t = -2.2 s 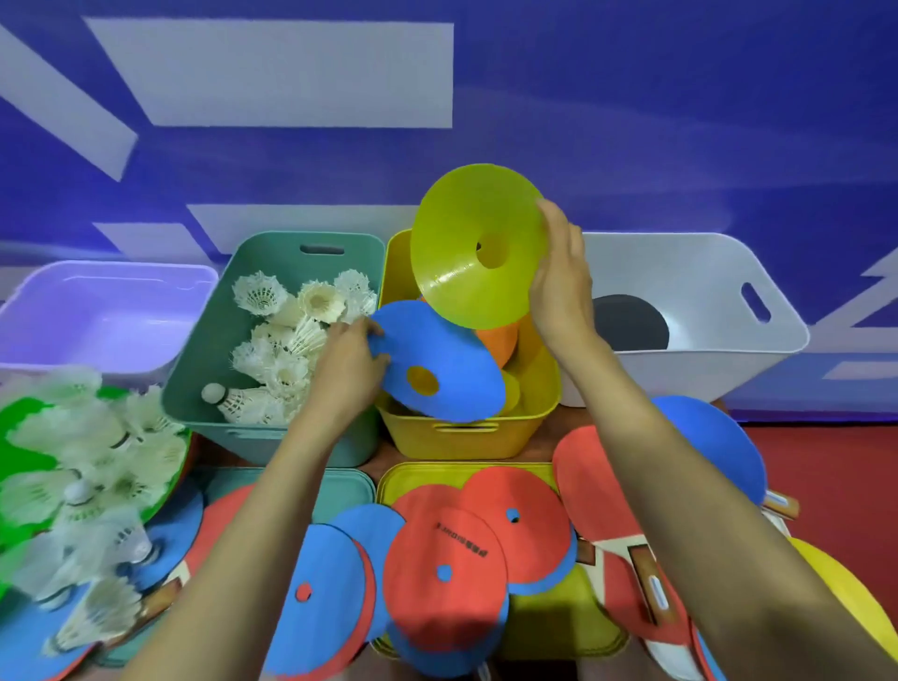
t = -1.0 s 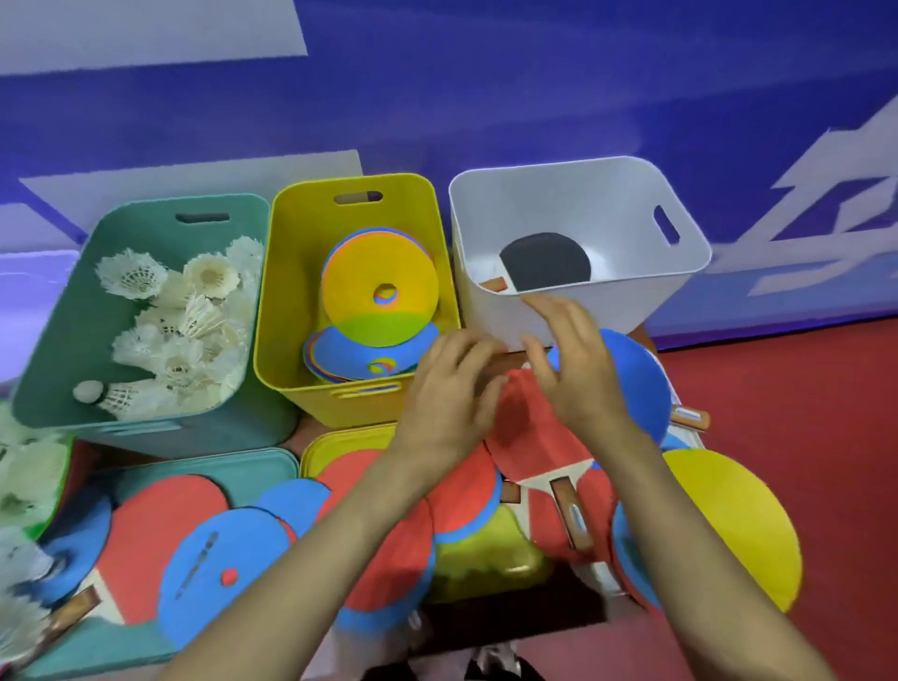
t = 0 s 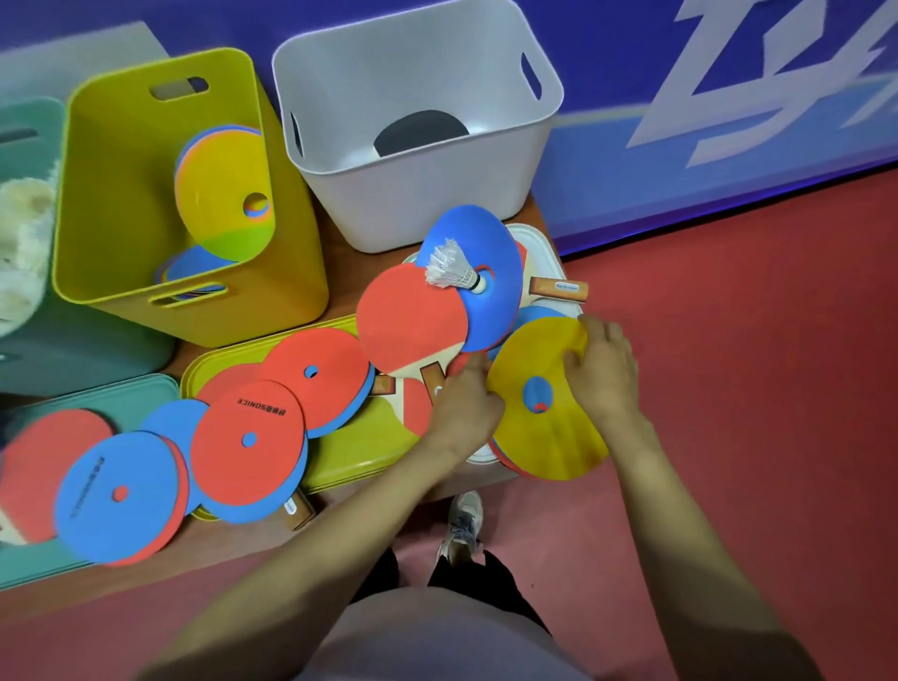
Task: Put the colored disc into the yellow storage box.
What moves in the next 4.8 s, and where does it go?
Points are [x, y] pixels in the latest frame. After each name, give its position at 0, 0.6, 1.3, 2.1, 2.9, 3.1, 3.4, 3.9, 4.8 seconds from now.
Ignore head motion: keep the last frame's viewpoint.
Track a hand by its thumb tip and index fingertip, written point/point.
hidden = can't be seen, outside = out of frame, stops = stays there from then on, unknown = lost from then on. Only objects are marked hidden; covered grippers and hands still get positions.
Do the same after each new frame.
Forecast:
yellow disc cone: [547, 397] [400, 355] [129, 145] [209, 190] stops
orange disc cone: hidden [348, 295] [126, 253] [217, 266] stops
white shuttlecock: [453, 268] [453, 268] [453, 268] [453, 268] [449, 265] [444, 265] [380, 204] outside hidden
left hand: [481, 399]/[495, 374] [330, 334]/[317, 318] outside/[11, 215] [160, 237]/[163, 208] [433, 293]/[437, 263] [430, 283]/[439, 282] [358, 231]/[366, 230] outside [290, 304]/[306, 290]
right hand: [575, 352]/[587, 321] [477, 314]/[469, 288] [240, 121]/[221, 84] [228, 147]/[178, 95] [459, 282]/[448, 237] [445, 272]/[437, 241] [390, 229]/[372, 154] outside [342, 263]/[340, 228]

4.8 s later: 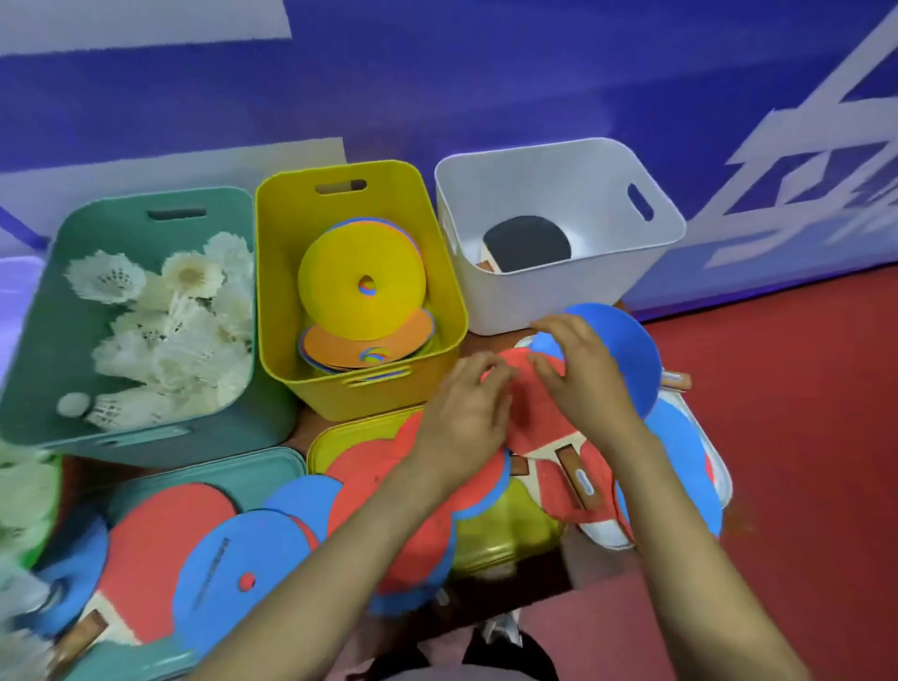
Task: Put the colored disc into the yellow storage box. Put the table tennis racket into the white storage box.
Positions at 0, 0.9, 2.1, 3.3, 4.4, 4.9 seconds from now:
blue disc cone: [617, 358] [596, 364] [492, 264] [361, 280] stops
red disc cone: hidden hidden [379, 262] [399, 336] [338, 341] [338, 341]
left hand: [506, 395]/[511, 381] [585, 425]/[553, 391] [426, 317]/[402, 297] [382, 315]/[370, 297] [604, 470]/[554, 433] [596, 462]/[560, 437]
right hand: [537, 356]/[533, 326] [651, 355]/[641, 324] [587, 247]/[581, 239] [400, 240]/[394, 209] [649, 404]/[640, 376] [662, 382]/[654, 364]

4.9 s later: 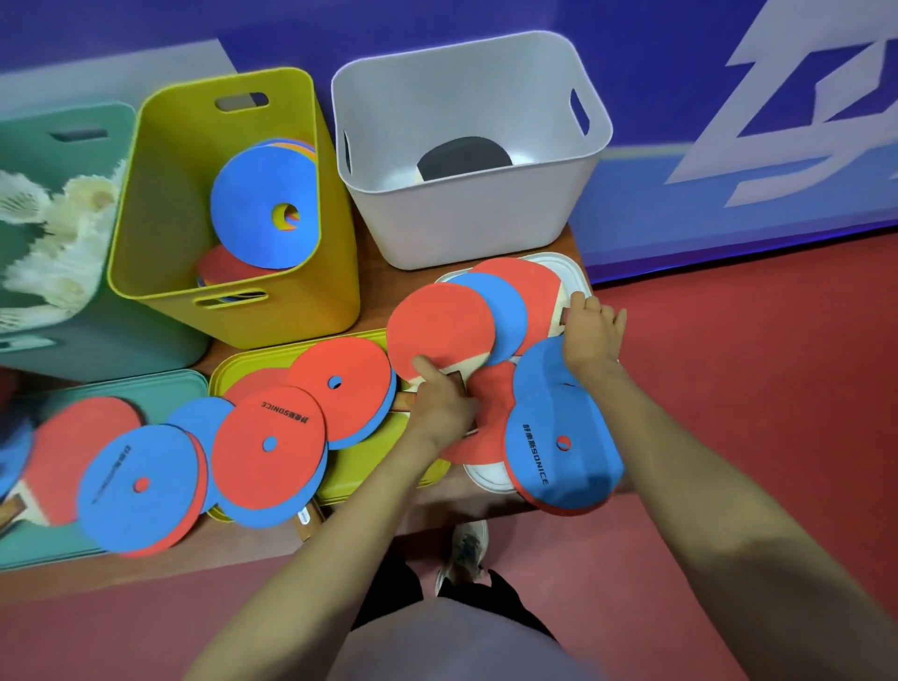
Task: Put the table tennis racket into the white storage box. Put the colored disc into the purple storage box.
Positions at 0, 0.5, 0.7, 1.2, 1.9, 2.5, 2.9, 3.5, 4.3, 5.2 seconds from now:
red table tennis racket: [441, 334] [436, 324] [433, 314] [419, 296] [405, 220] [380, 110] [393, 101] [462, 152] [455, 163] [455, 163]
red table tennis racket: [525, 293] [506, 271] [491, 265] [490, 189] [453, 44] [429, 165] [400, 170] stops
left hand: [471, 401]/[437, 373] [473, 376]/[447, 364] [455, 359]/[416, 345] [434, 341]/[404, 336] [366, 303]/[336, 284] [356, 174]/[327, 150] [362, 151]/[349, 132] [434, 179]/[436, 162] [405, 184]/[405, 164] [520, 444]/[504, 408]
right hand: [582, 324]/[579, 304] [561, 264]/[554, 257] [545, 248]/[530, 240] [585, 199]/[561, 174] [550, 92]/[536, 63] [475, 158]/[466, 145] [483, 159]/[485, 148] [530, 145]/[530, 139] [457, 164]/[454, 135] [563, 441]/[570, 384]

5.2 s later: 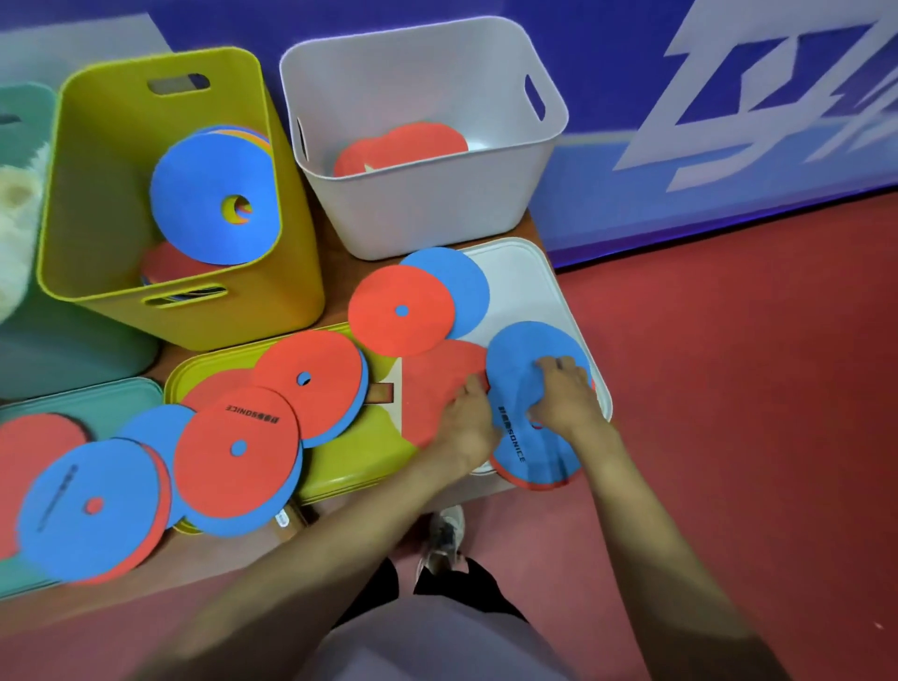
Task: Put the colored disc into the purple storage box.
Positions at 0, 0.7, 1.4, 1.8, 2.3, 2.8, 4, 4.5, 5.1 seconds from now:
flat blue disc: [536, 424] [491, 383] [190, 269] outside outside outside outside stops
flat red disc: [533, 484] [474, 441] [162, 346] outside outside outside outside stops
flat blue disc: [533, 348] [533, 348] [533, 348] [533, 348] [533, 348] [533, 348] [533, 348] [533, 348] [535, 373]
left hand: [498, 425]/[480, 391] [456, 377]/[466, 355] [103, 312]/[77, 286] outside outside outside [138, 303]/[147, 268] [452, 373]/[443, 339] [520, 383]/[500, 361]
right hand: [538, 419]/[540, 364] [510, 369]/[530, 334] [228, 224]/[230, 209] outside outside outside [174, 258]/[181, 230] [523, 372]/[529, 330] [533, 373]/[556, 335]

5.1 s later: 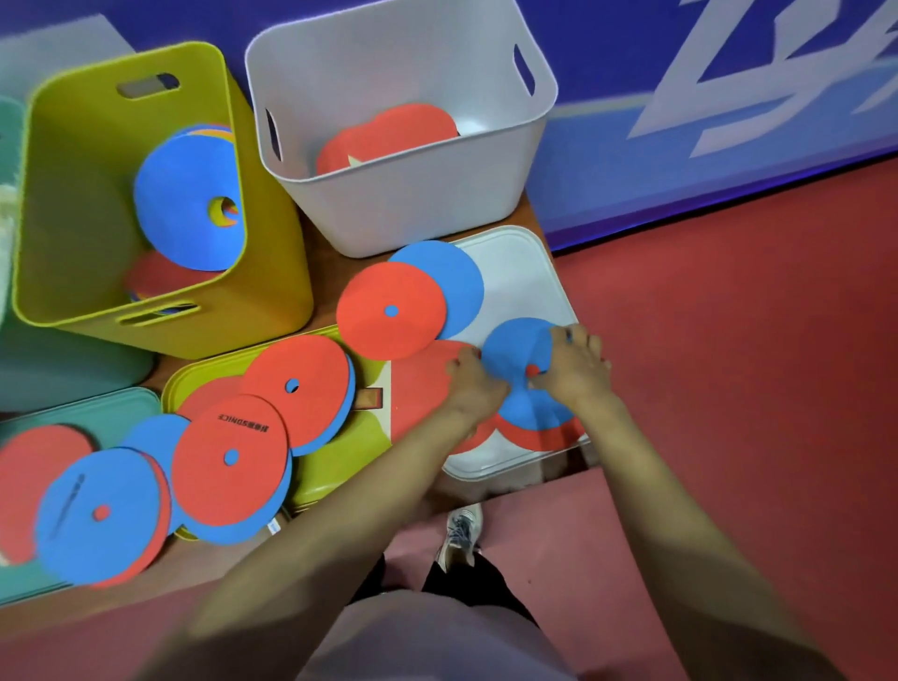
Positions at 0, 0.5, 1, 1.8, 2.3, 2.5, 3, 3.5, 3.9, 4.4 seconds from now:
flat blue disc: [533, 372] [521, 341] [227, 310] outside outside outside outside stops
flat red disc: [540, 434] [502, 408] [183, 412] outside outside outside outside stops
left hand: [511, 387]/[492, 363] [482, 351]/[489, 340] [146, 335]/[137, 317] outside outside outside outside outside [326, 376]/[330, 341] [381, 335]/[344, 323]
right hand: [529, 372]/[555, 331] [520, 351]/[542, 287] [277, 287]/[274, 271] outside outside outside outside [5, 269]/[8, 228] [359, 314]/[360, 276] [454, 298]/[483, 283]

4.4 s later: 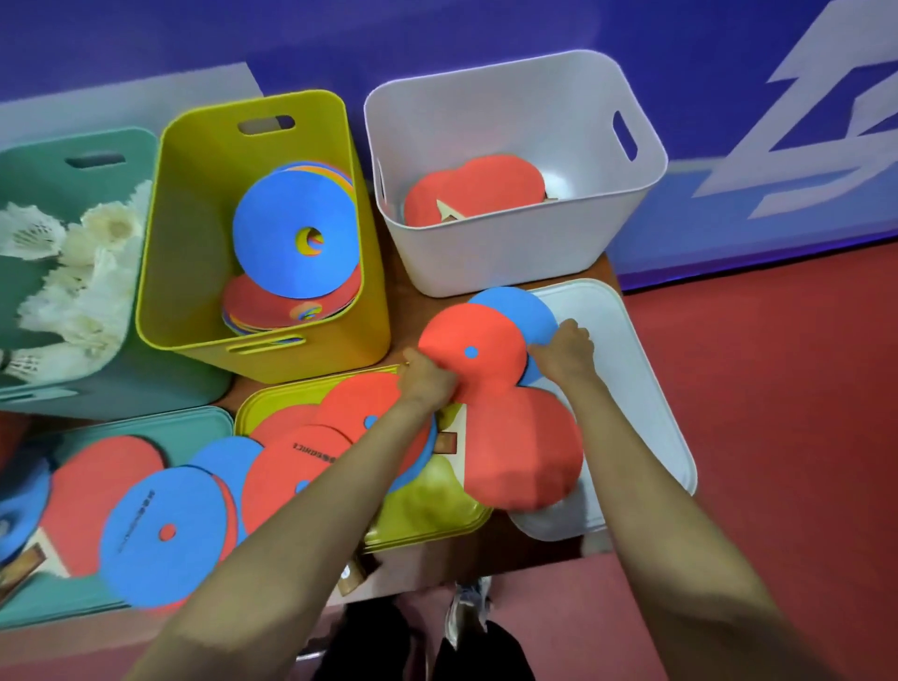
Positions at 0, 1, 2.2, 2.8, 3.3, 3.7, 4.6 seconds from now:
flat blue disc: [521, 323] [532, 299] outside outside outside stops
flat red disc: [471, 352] [496, 331] outside outside outside stops
left hand: [460, 377]/[421, 361] [463, 354]/[458, 326] outside outside outside outside [336, 468]/[323, 414]
right hand: [533, 346]/[560, 333] [552, 325]/[566, 317] outside outside outside outside [402, 431]/[418, 393]

